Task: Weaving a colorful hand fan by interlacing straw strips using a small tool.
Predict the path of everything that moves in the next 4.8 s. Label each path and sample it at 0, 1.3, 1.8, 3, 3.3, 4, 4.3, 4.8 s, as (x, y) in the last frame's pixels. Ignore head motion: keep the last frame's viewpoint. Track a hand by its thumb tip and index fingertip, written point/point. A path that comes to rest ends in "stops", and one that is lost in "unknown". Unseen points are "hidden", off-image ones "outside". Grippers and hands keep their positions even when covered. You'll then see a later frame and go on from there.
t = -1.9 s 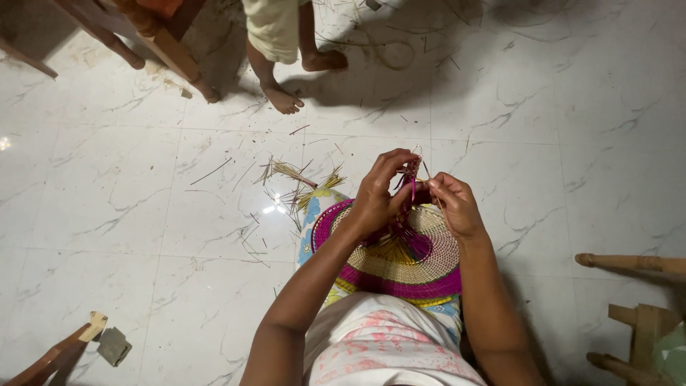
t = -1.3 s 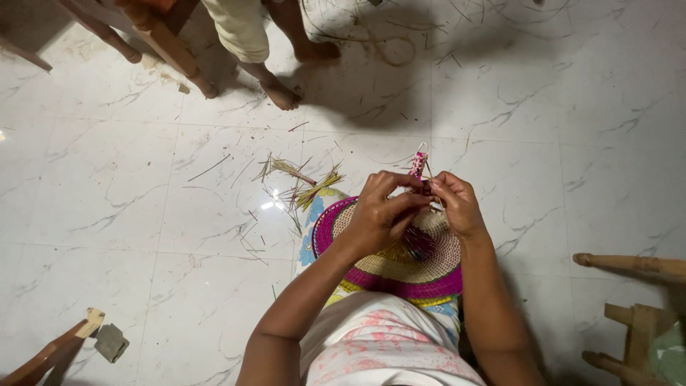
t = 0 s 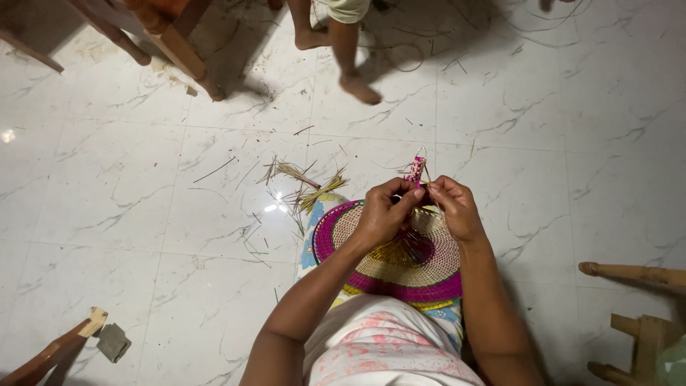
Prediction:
left hand: (423, 192)/(422, 191) (423, 190)/(416, 195) (415, 188)/(401, 180) (393, 174)/(407, 163) (398, 181)/(407, 165) (411, 189)/(412, 174) (409, 187)/(412, 166) (414, 182)/(418, 160)

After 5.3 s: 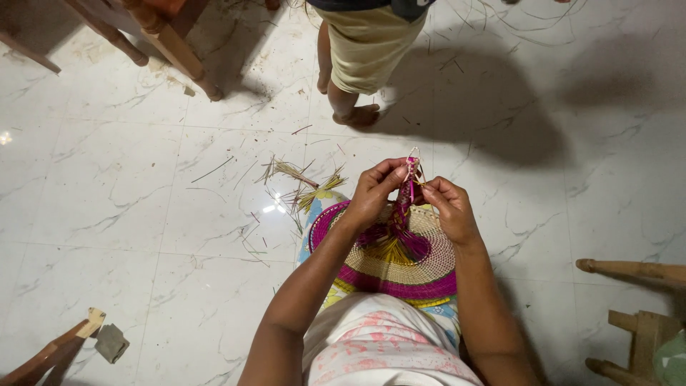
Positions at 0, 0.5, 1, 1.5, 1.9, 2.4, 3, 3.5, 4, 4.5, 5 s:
thin wooden weaving stick: (423, 184) (422, 186) (429, 185) (422, 183) (425, 184) (423, 188) (425, 189) (421, 194) (420, 193) (423, 192) (418, 201)
left hand: (404, 170)/(412, 160) (397, 180)/(408, 163) (414, 168)/(418, 158) (405, 172)/(408, 165) (422, 185)/(411, 158) (416, 185)/(411, 162) (405, 160)/(407, 161) (400, 160)/(410, 160) (410, 166)/(411, 160) (411, 184)/(412, 160) (414, 194)/(410, 187)
right hand: (422, 187)/(422, 198) (421, 186)/(421, 197) (429, 183)/(429, 195) (418, 188)/(418, 197) (423, 188)/(422, 198) (420, 190)/(420, 203) (425, 191)/(427, 208) (421, 201)/(426, 216) (419, 196)/(423, 212) (426, 197)/(430, 211) (417, 207)/(419, 219)

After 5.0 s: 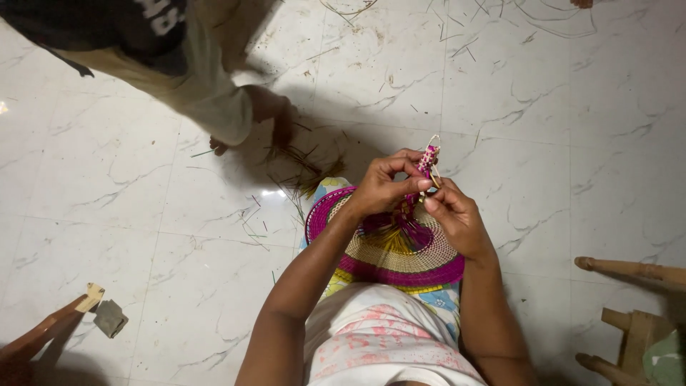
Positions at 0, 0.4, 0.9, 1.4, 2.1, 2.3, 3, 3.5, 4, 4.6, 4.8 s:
colorful woven straw hand fan: (389, 231) (389, 231) (387, 231) (392, 227) (422, 221) (426, 224) (404, 219) stops
thin wooden weaving stick: (430, 194) (431, 215) (503, 190) (522, 258) hidden hidden hidden hidden hidden hidden hidden
left hand: (427, 186)/(423, 179) (421, 179)/(418, 177) (423, 184)/(419, 181) (418, 165)/(403, 146) (429, 155)/(426, 130) (419, 149)/(416, 129) (401, 149)/(396, 130) (404, 149)/(399, 129) stops
right hand: (428, 199)/(430, 212) (414, 207)/(431, 193) (486, 178)/(489, 181) (517, 260)/(510, 259) (475, 294)/(482, 291) (466, 279)/(469, 284) (450, 278)/(451, 278) (451, 277)/(453, 282) (456, 277)/(458, 281) stops

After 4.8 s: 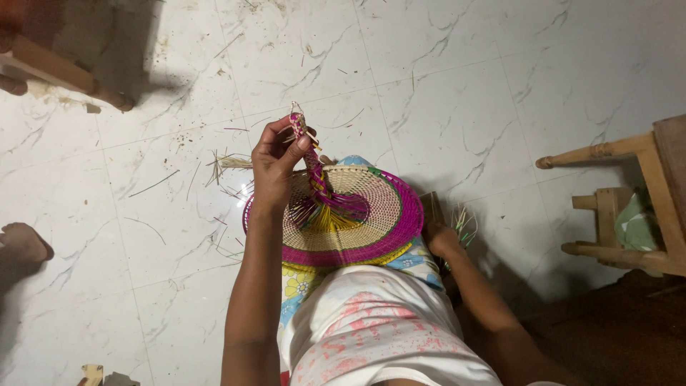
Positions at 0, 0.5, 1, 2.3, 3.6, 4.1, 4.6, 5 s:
colorful woven straw hand fan: (333, 212) (337, 216) (339, 209) (340, 209) (396, 236) (392, 246) (385, 243) (378, 247)
thin wooden weaving stick: hidden (471, 163) (399, 102) (397, 102) (409, 106) (423, 103) (396, 115) (397, 126)
left hand: (306, 140)/(297, 118) (319, 133)/(311, 121) (344, 129)/(341, 112) (360, 134)/(340, 114) (358, 150)/(341, 141) (370, 162)/(354, 150) (353, 155)/(331, 137) (344, 166)/(319, 159)
right hand: (426, 232)/(427, 230) (460, 174)/(461, 167) (384, 123)/(388, 121) (388, 113)/(388, 117) (391, 116)/(401, 103) (410, 107)/(411, 105) (378, 120)/(391, 114) (381, 126)/(393, 122)

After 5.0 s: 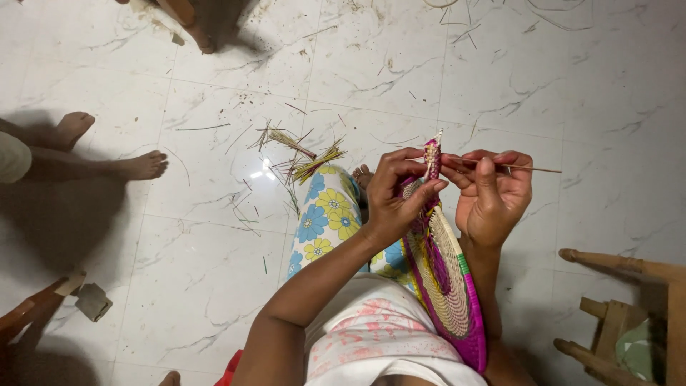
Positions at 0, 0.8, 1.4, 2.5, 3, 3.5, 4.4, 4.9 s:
thin wooden weaving stick: (504, 165) (504, 172) (495, 174) (505, 176) (499, 175) (491, 173) (496, 173) (498, 156)
left hand: (442, 181)/(422, 166) (430, 180)/(425, 164) (440, 182)/(428, 161) (438, 145)/(438, 139) (440, 145)/(439, 135) (442, 178)/(433, 147) (449, 173)/(435, 157) (453, 174)/(439, 155)
right hand: (490, 159)/(500, 160) (487, 167)/(500, 170) (474, 166)/(488, 172) (486, 164)/(498, 171) (478, 163)/(487, 170) (467, 160)/(475, 168) (471, 158)/(479, 167) (479, 150)/(495, 152)

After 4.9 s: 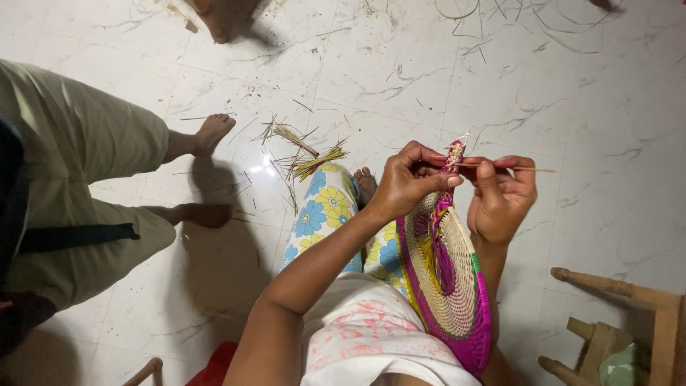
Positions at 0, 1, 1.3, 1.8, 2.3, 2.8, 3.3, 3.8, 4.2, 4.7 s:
thin wooden weaving stick: (503, 167) (493, 164) (488, 164) (489, 166) (484, 167) stops
left hand: (457, 182)/(444, 162) (436, 149)/(437, 153) (426, 156)/(429, 160) (434, 162)/(432, 165) (424, 163)/(425, 164) (425, 171)/(429, 164) (425, 168)/(426, 161) (427, 169)/(430, 165) (427, 172)/(429, 167) (427, 169)/(427, 161)
right hand: (484, 160)/(500, 164) (480, 158)/(494, 162) (472, 157)/(487, 162) (470, 161)/(484, 165) (467, 161)/(480, 165) stops

